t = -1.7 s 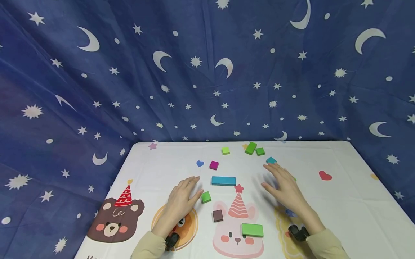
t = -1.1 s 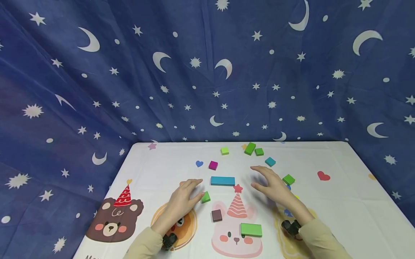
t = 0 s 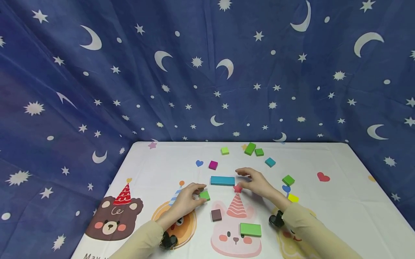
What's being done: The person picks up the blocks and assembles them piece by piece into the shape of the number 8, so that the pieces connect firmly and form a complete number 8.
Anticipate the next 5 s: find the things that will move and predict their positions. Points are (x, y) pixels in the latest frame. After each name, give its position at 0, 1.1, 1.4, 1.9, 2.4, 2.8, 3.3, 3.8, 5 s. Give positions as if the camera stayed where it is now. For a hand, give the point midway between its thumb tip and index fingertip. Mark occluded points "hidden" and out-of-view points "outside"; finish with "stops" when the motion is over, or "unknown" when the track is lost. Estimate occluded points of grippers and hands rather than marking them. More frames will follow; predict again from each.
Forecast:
long blue block: (222, 181) (223, 180) (223, 180) (223, 180) (223, 180) (226, 181) (231, 181) (239, 180) (241, 179)
small green square block: (204, 196) (205, 196) (205, 196) (205, 196) (206, 196) (208, 195) (212, 191) (219, 188) (226, 187)
left hand: (205, 193) (204, 197) (204, 197) (203, 197) (204, 196) (206, 195) (210, 190) (217, 187) (224, 186)
right hand: (237, 177) (230, 181) (230, 181) (230, 181) (230, 181) (232, 181) (238, 181) (246, 180) (249, 180)

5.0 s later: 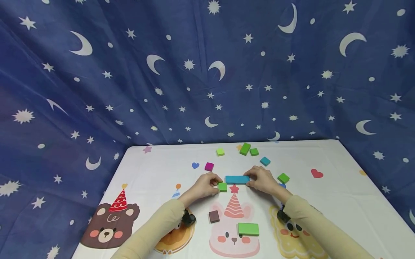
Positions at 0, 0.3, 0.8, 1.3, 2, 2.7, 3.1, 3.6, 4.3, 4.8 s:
right hand: (245, 179) (244, 179) (244, 179) (244, 178) (256, 174) (279, 183) (284, 188) (286, 196) stops

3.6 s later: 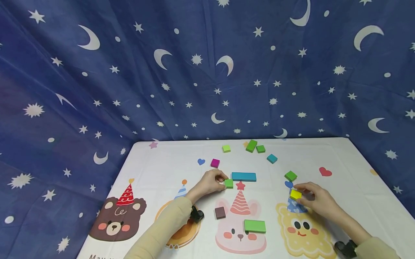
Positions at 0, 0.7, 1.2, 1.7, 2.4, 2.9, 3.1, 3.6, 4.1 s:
small yellow square block: (296, 195) (296, 195) (295, 195) (295, 195) (292, 192) (286, 189) (284, 188) (273, 183) (267, 183)
right hand: (293, 194) (295, 196) (295, 197) (295, 196) (292, 193) (287, 190) (283, 188) (273, 183) (267, 182)

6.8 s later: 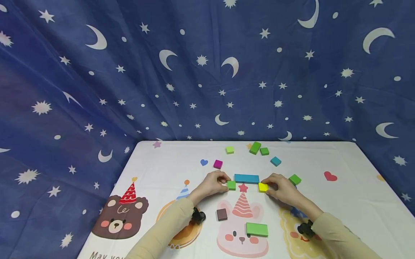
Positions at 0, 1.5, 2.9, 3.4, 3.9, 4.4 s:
left hand: (228, 185) (217, 187) (221, 213) stops

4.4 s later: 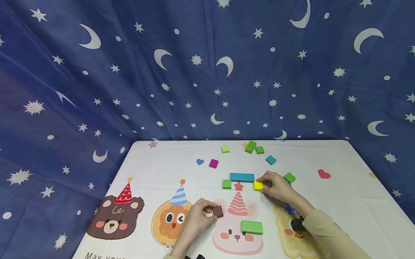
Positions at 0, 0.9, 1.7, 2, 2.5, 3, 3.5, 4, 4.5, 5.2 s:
small brown square block: (218, 212) (225, 202) (230, 195) stops
left hand: (216, 212) (223, 202) (227, 196) stops
right hand: (258, 185) (258, 185) (258, 186) (258, 186) (258, 186) (258, 185) (258, 186) (259, 186) (264, 186) (286, 185)

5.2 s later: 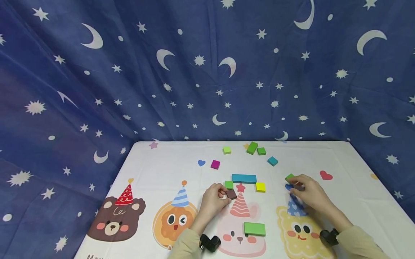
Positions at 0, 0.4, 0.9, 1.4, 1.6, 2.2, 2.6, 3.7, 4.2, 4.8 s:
small green square block: (290, 178) (290, 178) (292, 178) (292, 178) (291, 178) (291, 179) (291, 179) (290, 181) (287, 184) (280, 189)
right hand: (288, 186) (294, 180) (293, 179) (291, 179) (292, 179) (292, 180) (292, 180) (290, 183) (287, 185) (280, 189)

